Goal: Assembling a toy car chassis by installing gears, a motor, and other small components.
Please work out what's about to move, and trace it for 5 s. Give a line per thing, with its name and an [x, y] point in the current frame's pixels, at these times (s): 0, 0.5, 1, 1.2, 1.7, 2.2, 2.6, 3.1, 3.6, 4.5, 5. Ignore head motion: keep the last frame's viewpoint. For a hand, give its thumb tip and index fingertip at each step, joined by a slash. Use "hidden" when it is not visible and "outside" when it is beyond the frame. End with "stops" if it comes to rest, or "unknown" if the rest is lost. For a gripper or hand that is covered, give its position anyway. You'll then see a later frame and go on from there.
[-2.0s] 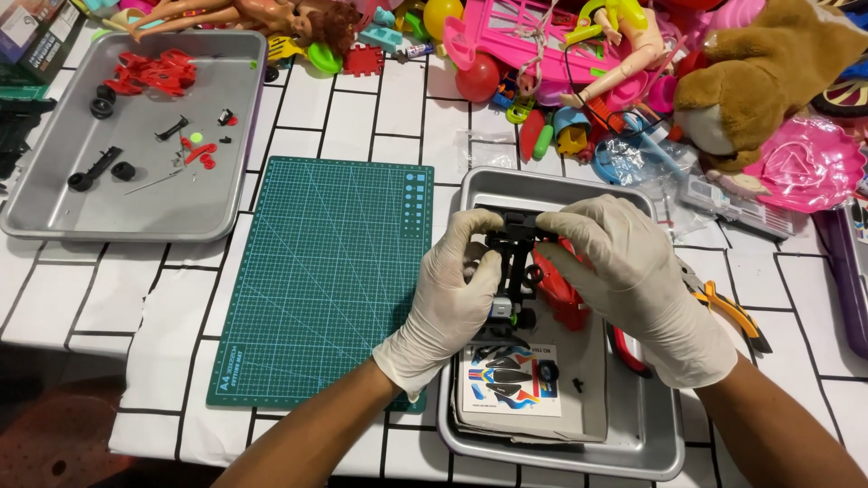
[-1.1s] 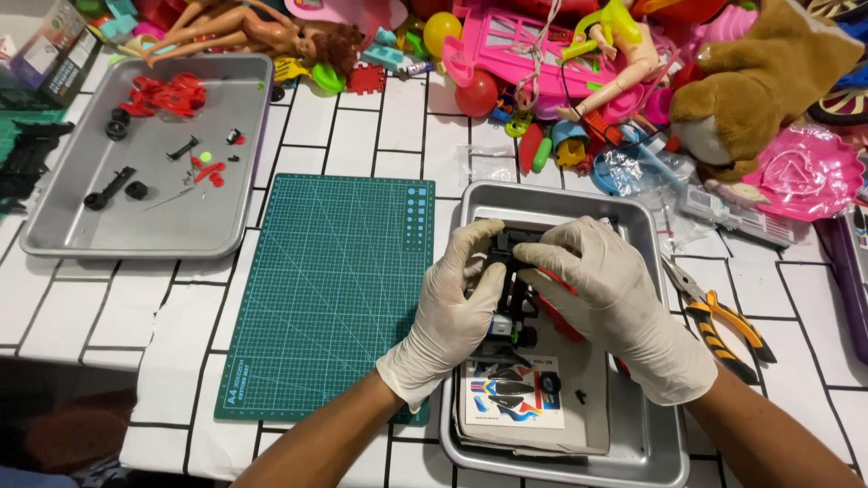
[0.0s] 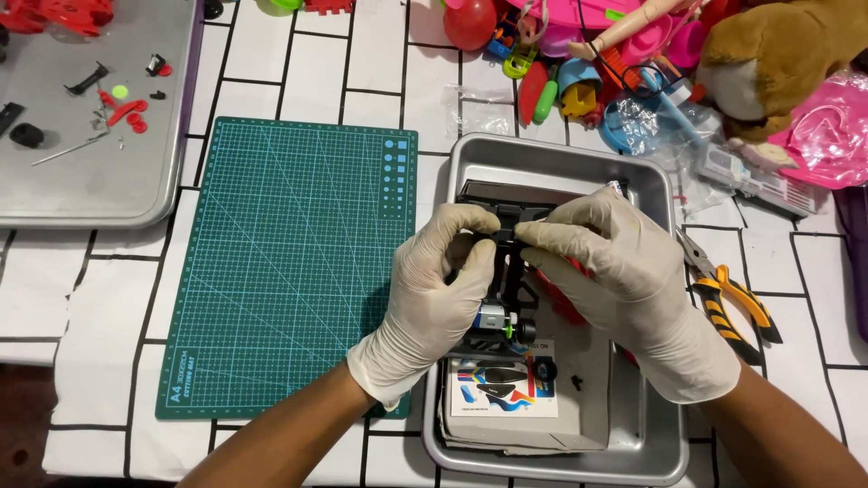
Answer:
black toy car chassis: [503, 281] [500, 280] [499, 274] [503, 279] [511, 291] [512, 273] [507, 272] [496, 257] [444, 218] [489, 237] [496, 254]
flat black strip with white sticker: hidden hidden hidden hidden hidden hidden hidden [564, 218] [503, 279] hidden hidden
left hand: [484, 243]/[496, 231] [484, 239]/[493, 226] [479, 233]/[482, 224] [481, 238]/[469, 166] [499, 252]/[494, 174] [510, 263]/[512, 189] [509, 245]/[506, 215] [481, 226]/[480, 201] [422, 194]/[417, 163] [475, 227]/[465, 170] [481, 240]/[479, 188]
right hand: [527, 243]/[525, 225] [530, 232]/[524, 213] [542, 239]/[578, 238] [529, 243]/[585, 179] [531, 259]/[539, 195] [543, 234]/[546, 192] [526, 240]/[532, 209] [560, 229]/[574, 211] [526, 285]/[518, 270] [544, 245]/[551, 243] [504, 201]/[513, 204]

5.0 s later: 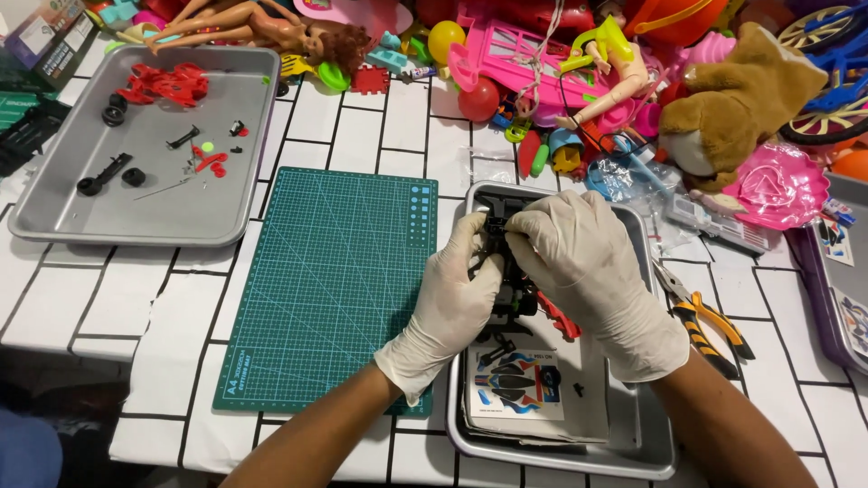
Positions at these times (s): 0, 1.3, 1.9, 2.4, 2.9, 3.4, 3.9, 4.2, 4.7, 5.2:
black toy car chassis: [506, 267] [505, 271] [498, 272] [477, 256] [474, 258] [469, 254] [468, 252] [472, 256] stops
left hand: [494, 258]/[491, 219] [492, 248]/[498, 233] [484, 238]/[482, 241] [458, 227]/[462, 229] [459, 230]/[463, 231] [450, 224]/[454, 225] [455, 221]/[457, 219] [462, 226]/[462, 215] stops
right hand: [512, 225]/[519, 226] [503, 236]/[504, 223] [546, 229]/[556, 217] [543, 305]/[548, 294] [512, 359]/[502, 341] [530, 363]/[527, 349] [516, 351]/[507, 334] [523, 341]/[513, 326] [550, 301]/[548, 282] [545, 286]/[552, 276]

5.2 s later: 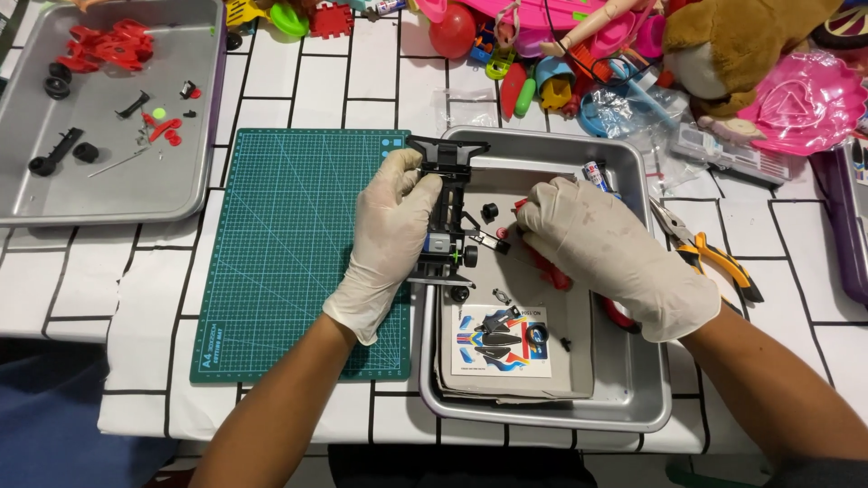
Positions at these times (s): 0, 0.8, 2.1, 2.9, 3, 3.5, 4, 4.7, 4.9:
red toy car body shell: [544, 251] [522, 225] [515, 223] [511, 194] [508, 190] [510, 199] [500, 211] [502, 203] [508, 202]
right hand: [531, 237]/[537, 226] [528, 260]/[537, 239] [540, 212]/[525, 203] [543, 187]/[535, 179] [545, 187]/[537, 177] [548, 195]/[539, 189] [529, 225]/[520, 219] [525, 222]/[523, 215] [514, 256]/[508, 244]

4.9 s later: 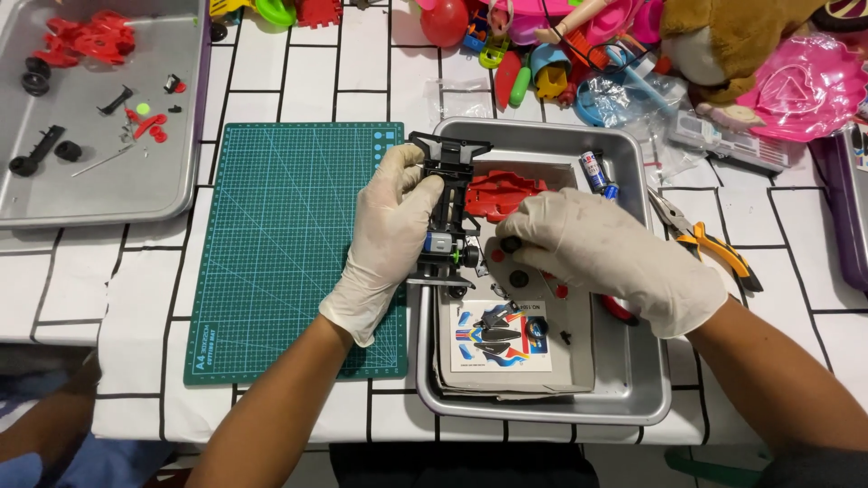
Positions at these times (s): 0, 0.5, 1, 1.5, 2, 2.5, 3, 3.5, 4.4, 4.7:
black toy car chassis: [446, 211] [448, 212] [447, 217] [438, 214] [443, 219] [432, 218] [419, 220] [418, 220] [346, 235] [362, 251]
black rubber tire: [510, 244] [528, 239] hidden hidden hidden hidden hidden hidden hidden hidden
left hand: [430, 181]/[429, 158] [430, 188]/[429, 159] [430, 182]/[433, 176] [422, 178]/[425, 174] [433, 186]/[432, 174] [426, 180]/[425, 170] [415, 182]/[417, 175] [415, 177]/[417, 172] [344, 191]/[346, 189] [360, 222]/[356, 213]
right hand: [511, 249]/[505, 237] [529, 240]/[521, 227] [518, 243]/[513, 237] [501, 258]/[493, 244] [518, 235]/[506, 228] [513, 235]/[501, 231] [505, 237]/[500, 229] [502, 244]/[500, 233] stops

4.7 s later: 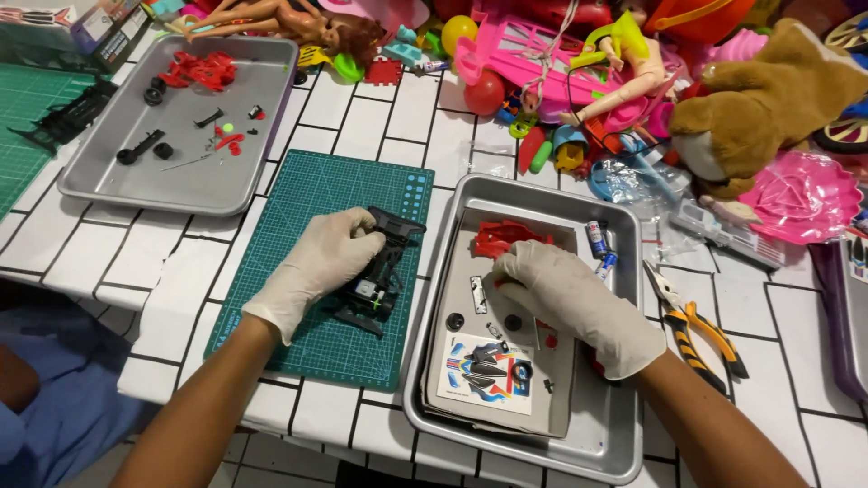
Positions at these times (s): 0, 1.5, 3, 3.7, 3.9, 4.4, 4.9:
flat black strip with white sticker: [477, 294] [477, 294] [487, 257] [500, 249] [493, 250] [505, 255] [490, 281]
right hand: [501, 294]/[502, 279] [507, 289]/[509, 275] [519, 271]/[513, 225] [518, 252]/[520, 233] [516, 253]/[512, 235] [515, 265]/[511, 241] [497, 286]/[491, 285]

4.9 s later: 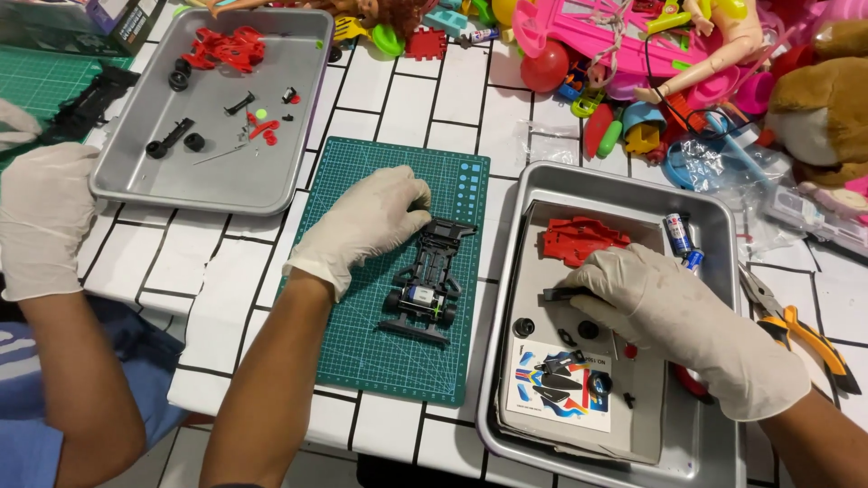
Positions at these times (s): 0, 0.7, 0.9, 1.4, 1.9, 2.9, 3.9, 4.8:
black toy car chassis: [430, 278] [440, 256] [439, 256] [526, 316] [510, 304] stops
flat black strip with white sticker: [564, 293] [566, 284] [565, 280] hidden hidden hidden [560, 283] [558, 315]
left hand: [429, 215]/[418, 218] [438, 185]/[434, 192] [443, 178]/[445, 183] [518, 231]/[526, 236] [506, 223]/[514, 232] [522, 236]/[512, 227] [512, 207]/[500, 205] [511, 209]/[512, 212]
right hand: [573, 299]/[564, 297] [577, 300]/[568, 281] [590, 287]/[588, 280] [578, 275]/[565, 231] [574, 279]/[559, 234] [571, 289]/[553, 237] [580, 292]/[588, 273] [582, 296]/[583, 283]

